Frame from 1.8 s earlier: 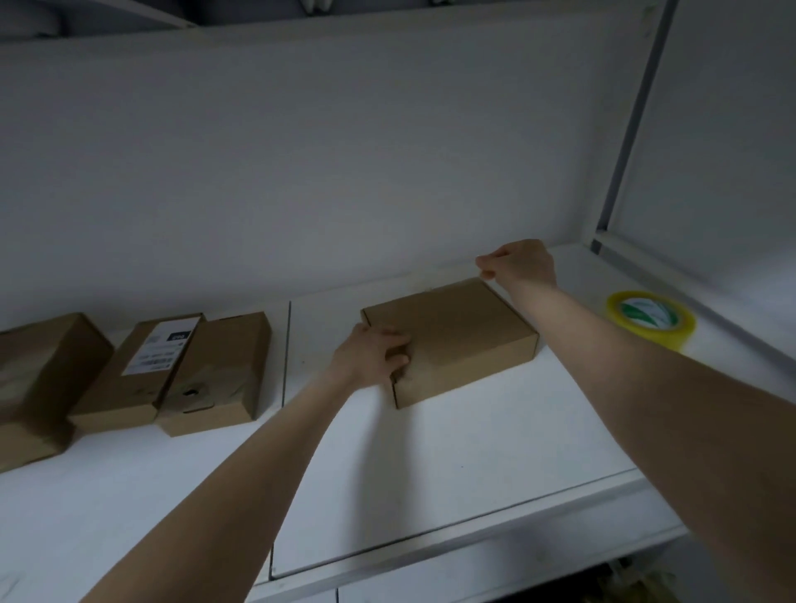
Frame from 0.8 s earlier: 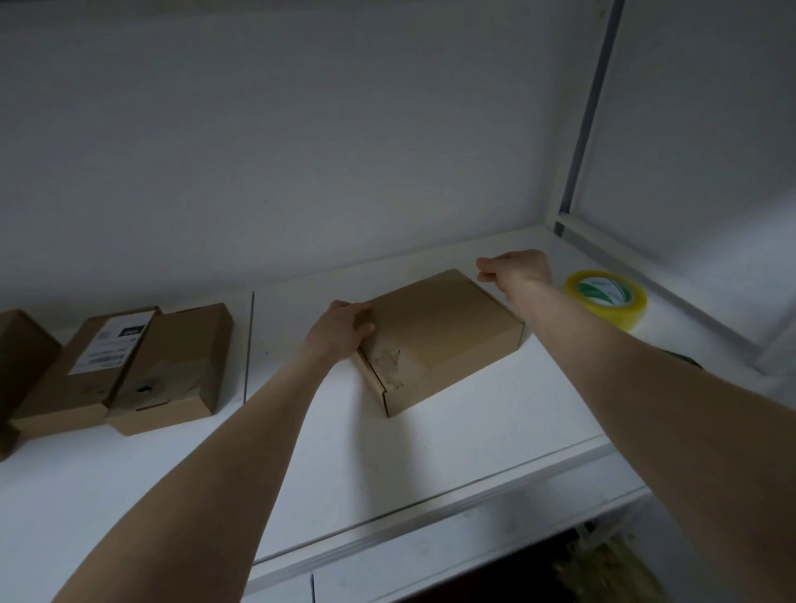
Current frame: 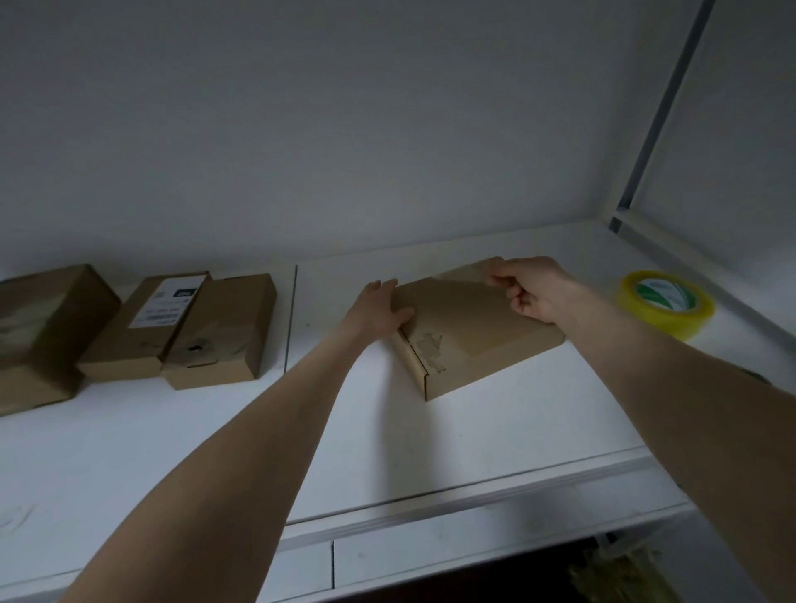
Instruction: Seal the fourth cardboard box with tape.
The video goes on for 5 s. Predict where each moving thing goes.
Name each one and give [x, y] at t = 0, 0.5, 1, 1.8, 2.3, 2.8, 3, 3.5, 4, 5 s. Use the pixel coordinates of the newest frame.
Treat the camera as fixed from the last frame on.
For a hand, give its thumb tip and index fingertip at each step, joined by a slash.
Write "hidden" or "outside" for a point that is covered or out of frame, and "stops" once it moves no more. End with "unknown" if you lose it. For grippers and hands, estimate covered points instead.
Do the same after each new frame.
brown cardboard mailer box: [473, 328] [452, 317] [459, 325] [473, 322] [473, 322] [473, 322] [473, 322] [459, 306] stops
strip of clear tape: [464, 272] [460, 267] [460, 273] [488, 319] [490, 336] [490, 345] [489, 343] [486, 336] hidden hidden
left hand: [410, 308]/[393, 277] [414, 316]/[379, 308] [415, 315]/[386, 333] [466, 308]/[456, 318] [469, 321]/[455, 334] [469, 329]/[454, 340] [463, 329]/[438, 325] [490, 354]/[478, 299] [492, 349]/[476, 295] [475, 341]/[469, 302]
right hand: [484, 271]/[490, 273] [489, 268]/[495, 272] [489, 281]/[491, 283] [512, 310]/[534, 321] [514, 327]/[531, 344] [516, 331]/[547, 332] [524, 331]/[551, 361] [493, 352]/[494, 303] [487, 354]/[498, 295] [491, 346]/[491, 301]

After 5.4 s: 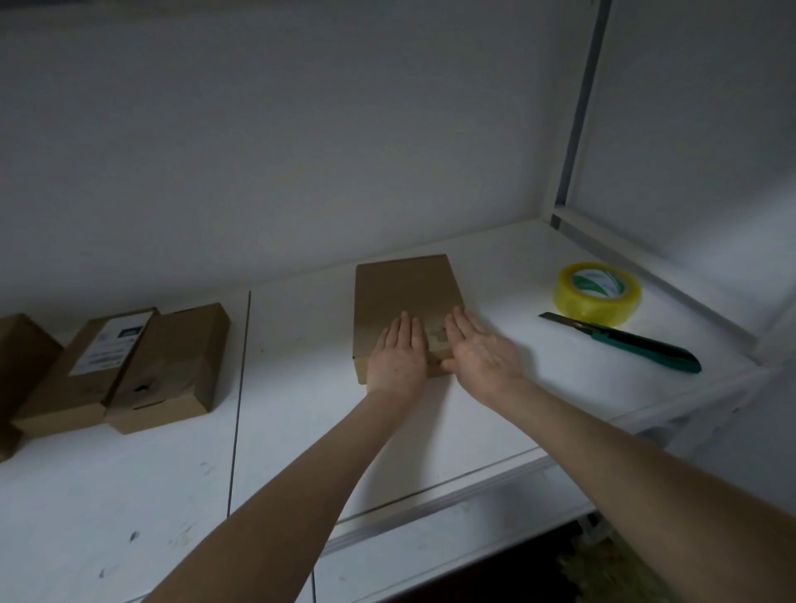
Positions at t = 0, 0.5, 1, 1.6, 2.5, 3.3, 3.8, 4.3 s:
brown cardboard mailer box: [408, 313] [404, 311] [378, 324] stops
yellowish packing tape roll: [597, 292] [597, 292] [597, 292] [597, 292] [602, 282] [493, 273] [482, 293] [485, 302]
green and black utility knife: [628, 343] [628, 343] [614, 332] [596, 312] [564, 309] [557, 331] stops
left hand: [419, 346]/[412, 307] [421, 343]/[425, 303] [515, 340]/[519, 306] [586, 308]/[584, 337] [552, 298]/[531, 315] [461, 238]/[440, 229] [434, 248]/[437, 265] [390, 266]/[392, 281]
right hand: [437, 349]/[448, 301] [445, 334]/[456, 304] [618, 340]/[634, 333] [582, 336]/[592, 316] [592, 293]/[598, 278] [488, 274]/[490, 266] [465, 242]/[467, 264] [447, 268]/[474, 279]

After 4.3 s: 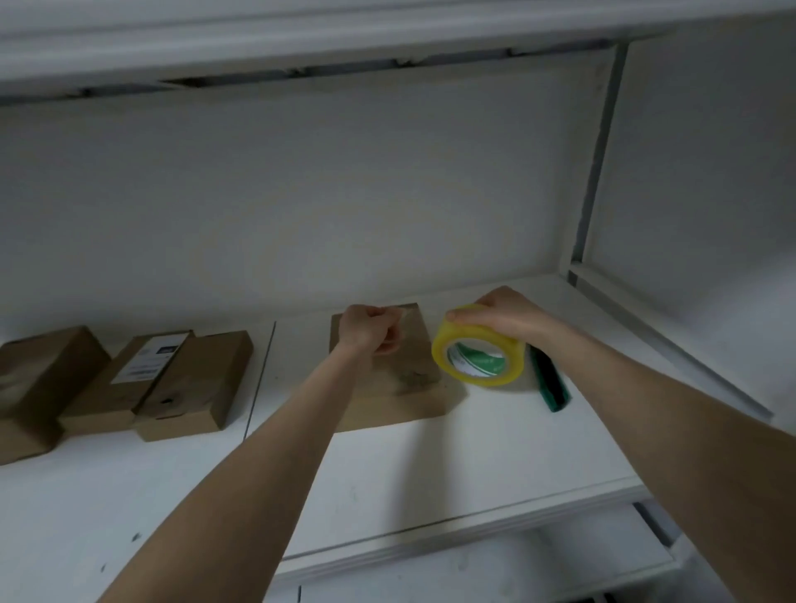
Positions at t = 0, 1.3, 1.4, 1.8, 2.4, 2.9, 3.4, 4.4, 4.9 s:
brown cardboard mailer box: [388, 369] [388, 369] [388, 369] [388, 369] [388, 369] [388, 365] [383, 342] [362, 312] [393, 344]
yellowish packing tape roll: [479, 351] [500, 362] [498, 366] [501, 376] [498, 379] [495, 379] [484, 375] [460, 367] [449, 357]
left hand: [393, 311]/[392, 324] [307, 362]/[310, 371] [306, 369]/[310, 378] [310, 377]/[314, 386] [323, 385]/[325, 404] [348, 378]/[358, 392] [334, 339]/[340, 354] [301, 329]/[318, 340] [351, 354]/[369, 363]
right hand: [444, 316]/[470, 329] [437, 328]/[469, 322] [432, 337]/[467, 326] [431, 357]/[470, 336] [429, 367]/[465, 349] [429, 365]/[466, 352] [433, 341]/[463, 347] [424, 310]/[438, 334] [394, 304]/[420, 321]

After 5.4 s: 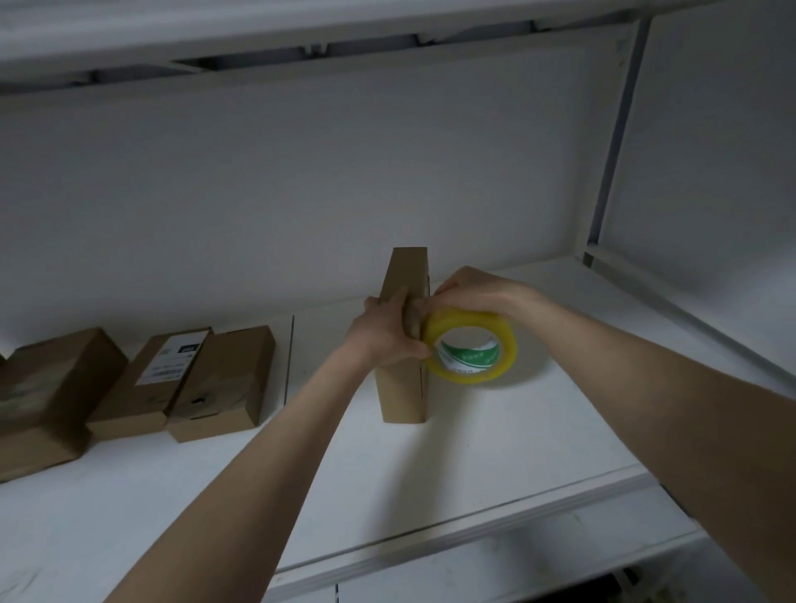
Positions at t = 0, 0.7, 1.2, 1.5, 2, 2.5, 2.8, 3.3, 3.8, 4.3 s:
brown cardboard mailer box: [404, 336] [401, 334] [389, 334] [391, 332] [389, 336] [401, 326] [399, 328] [393, 345] [383, 354] [390, 364]
yellowish packing tape roll: [469, 346] [464, 376] [460, 388] [451, 391] [463, 357] [512, 365] [517, 362] [508, 370] [515, 377] [510, 379]
left hand: [428, 351]/[406, 283] [413, 350]/[388, 284] [387, 344]/[363, 289] [404, 286]/[373, 298] [363, 310]/[355, 328] [358, 316]/[357, 327] [354, 321]/[359, 334] [346, 340]/[354, 349] [337, 351]/[349, 360] [401, 372]/[372, 335]
right hand: [412, 303]/[439, 314] [429, 332]/[450, 355] [410, 349]/[433, 352] [385, 360]/[411, 341] [444, 322]/[456, 334] [458, 325]/[492, 343] [466, 318]/[495, 334] [451, 341]/[486, 334] [448, 357]/[488, 347] [444, 367]/[482, 355]

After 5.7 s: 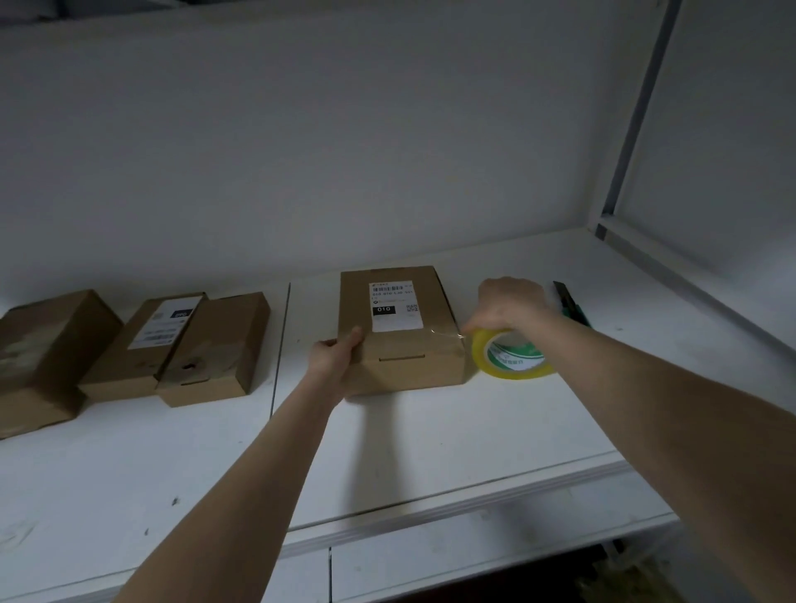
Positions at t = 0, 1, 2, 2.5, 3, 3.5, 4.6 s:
brown cardboard mailer box: [398, 331] [407, 290] [414, 291] [396, 305] [372, 307] [392, 303] [390, 303]
yellowish packing tape roll: [514, 349] [528, 318] [487, 307] [470, 321] [436, 317] [449, 303] [436, 293]
left hand: [364, 330]/[356, 343] [357, 303]/[375, 310] [380, 333]/[400, 338] [363, 271]/[388, 277] [392, 268]/[375, 259] [400, 313]/[374, 254] [383, 254]/[377, 271]
right hand: [463, 332]/[490, 320] [473, 270]/[502, 285] [448, 242]/[471, 274] [417, 272]/[451, 290] [380, 275]/[422, 284] [409, 261]/[435, 270] [399, 241]/[426, 264]

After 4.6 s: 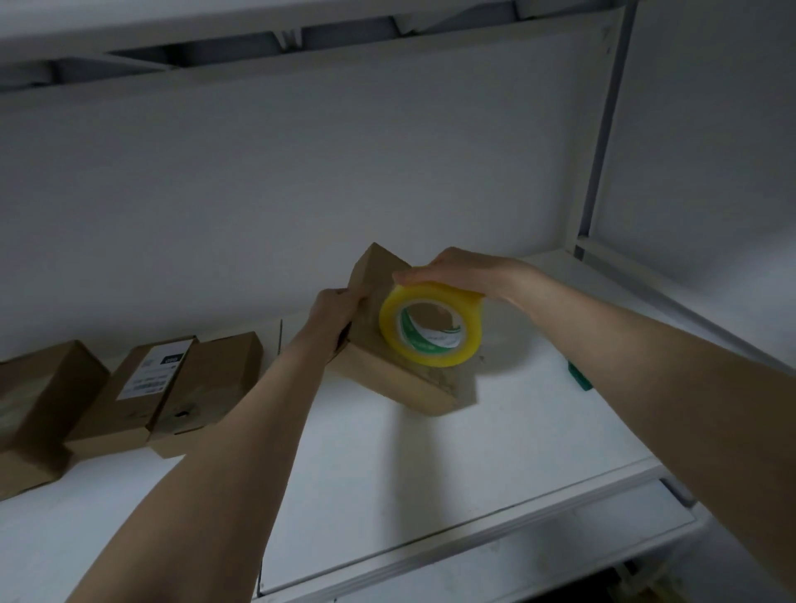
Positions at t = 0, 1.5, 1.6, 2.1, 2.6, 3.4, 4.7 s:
brown cardboard mailer box: [386, 336] [396, 363] [398, 373] [399, 371] [414, 378] [422, 365] [430, 364]
yellowish packing tape roll: [430, 324] [508, 369] [496, 366] [479, 347] [512, 372] [523, 365] [542, 380]
left hand: [376, 289]/[370, 305] [346, 336]/[356, 348] [351, 334]/[344, 339] [362, 383]/[343, 364] [380, 376]/[365, 384] [409, 410]/[371, 351] [375, 369]/[386, 361]
right hand: [392, 276]/[419, 296] [450, 337]/[481, 340] [438, 336]/[467, 337] [415, 315]/[442, 316] [448, 349]/[471, 358] [464, 341]/[485, 345] [480, 365]/[509, 365]

